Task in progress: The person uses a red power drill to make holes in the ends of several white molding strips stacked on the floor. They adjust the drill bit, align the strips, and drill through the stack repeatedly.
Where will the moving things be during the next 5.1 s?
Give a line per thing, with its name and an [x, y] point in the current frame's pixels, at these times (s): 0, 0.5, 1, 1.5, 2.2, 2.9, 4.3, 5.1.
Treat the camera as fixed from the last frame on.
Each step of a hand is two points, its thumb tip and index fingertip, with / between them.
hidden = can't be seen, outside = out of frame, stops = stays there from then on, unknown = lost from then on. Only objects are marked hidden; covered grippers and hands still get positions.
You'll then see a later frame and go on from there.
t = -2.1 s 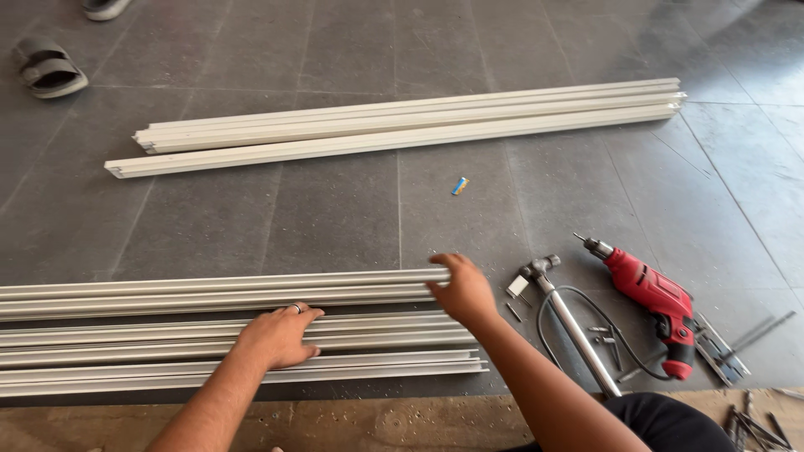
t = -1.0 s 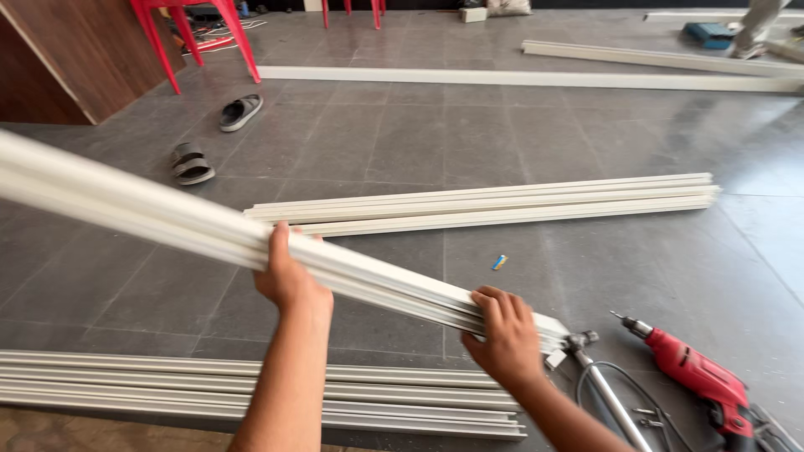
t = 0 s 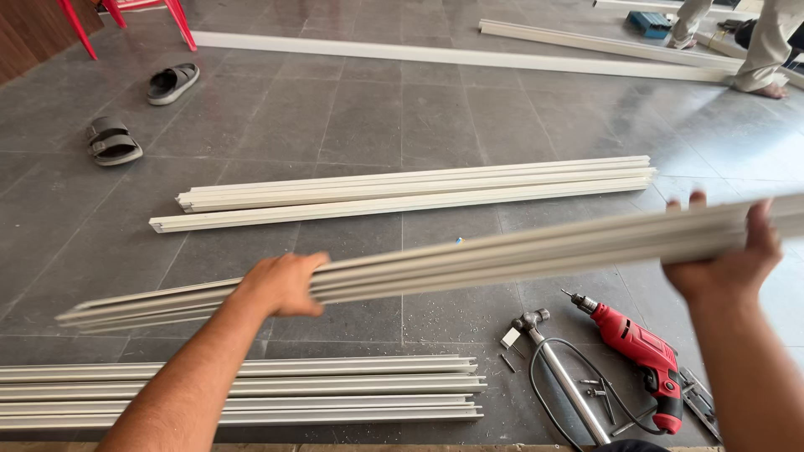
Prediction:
bundle of white molding strips: [515, 254] [332, 330] [268, 332] [263, 349] [288, 348] stops
red power drill: [638, 345] [638, 345] [638, 345] [638, 345] [638, 345] [620, 245] [514, 329] [507, 326]
left hand: [315, 314]/[321, 283] [378, 347]/[390, 309] [315, 352]/[313, 316] [349, 346]/[332, 329] [408, 354]/[383, 326] [412, 349]/[388, 325] stops
right hand: [772, 204]/[732, 201] [472, 308]/[450, 311] [495, 311]/[492, 319] [454, 427]/[469, 352] [662, 341]/[705, 359] [667, 306]/[684, 303] [571, 389]/[536, 346] [536, 374]/[544, 350]

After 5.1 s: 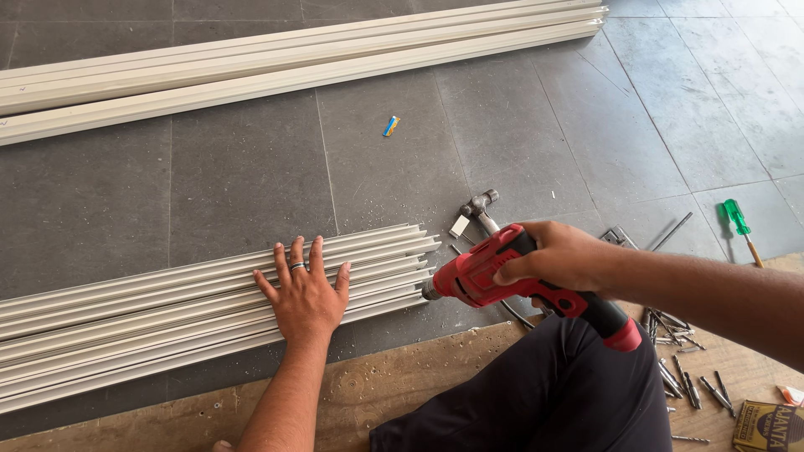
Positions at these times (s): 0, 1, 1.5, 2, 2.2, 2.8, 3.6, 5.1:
red power drill: [496, 270] [465, 288] [462, 290] [449, 290] [444, 287] [468, 256] [464, 261] [441, 278]
right hand: [495, 284]/[498, 251] [488, 302]/[434, 284] [491, 299]/[435, 287] [493, 276]/[429, 294] [489, 283]/[428, 293] [502, 274]/[438, 255] [494, 286]/[447, 242] [472, 279]/[416, 273]

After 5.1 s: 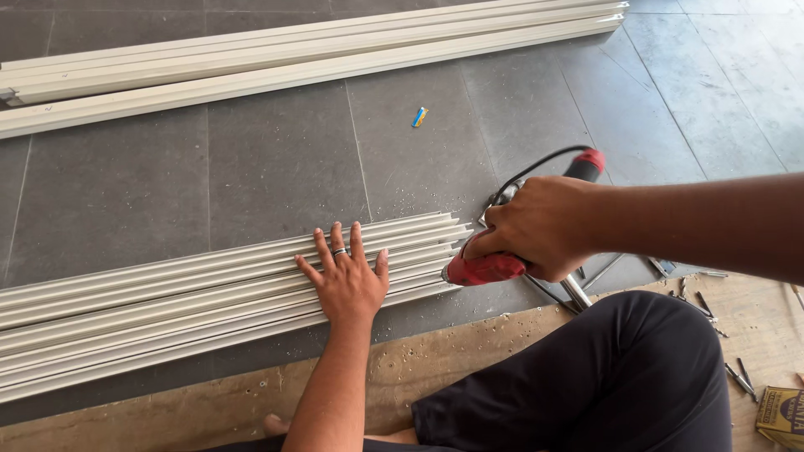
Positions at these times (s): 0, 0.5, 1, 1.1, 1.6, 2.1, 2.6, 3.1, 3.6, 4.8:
red power drill: [499, 260] [482, 259] [494, 255] [505, 250] [524, 230] [529, 228] [515, 240] [506, 239] [503, 237] [510, 208]
left hand: [381, 253]/[351, 226] [380, 252]/[348, 224] [381, 253]/[351, 226] [383, 253]/[353, 226] [379, 255]/[349, 228] [379, 255]/[349, 228] [382, 254]/[349, 224] [398, 267]/[347, 224] stops
right hand: [525, 262]/[467, 257] [524, 251]/[467, 260] [527, 255]/[467, 256] [533, 257]/[472, 247] [559, 255]/[506, 210] [556, 258]/[508, 210] [549, 260]/[500, 230] [543, 244]/[480, 231] [539, 234]/[481, 239] [549, 226]/[496, 196]

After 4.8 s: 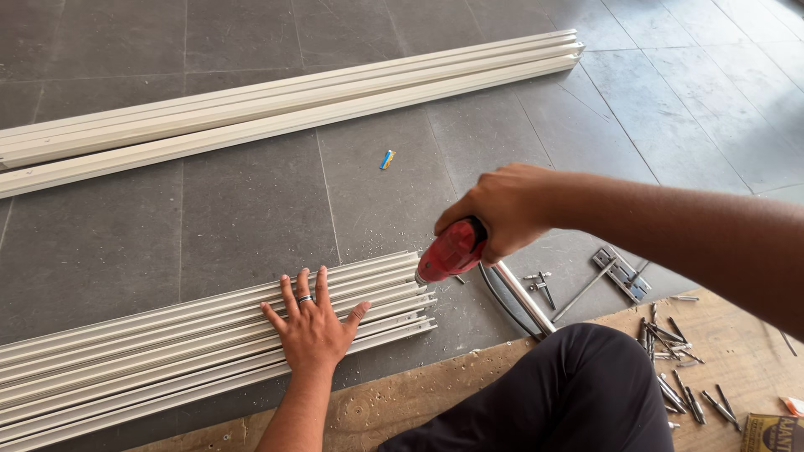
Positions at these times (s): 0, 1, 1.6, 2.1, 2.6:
red power drill: [456, 247] [452, 259] [435, 266] [437, 264] [445, 231]
right hand: [492, 264]/[443, 237] [486, 268]/[437, 249] [465, 261]/[415, 266] [471, 263]/[418, 273] [484, 244]/[432, 223]

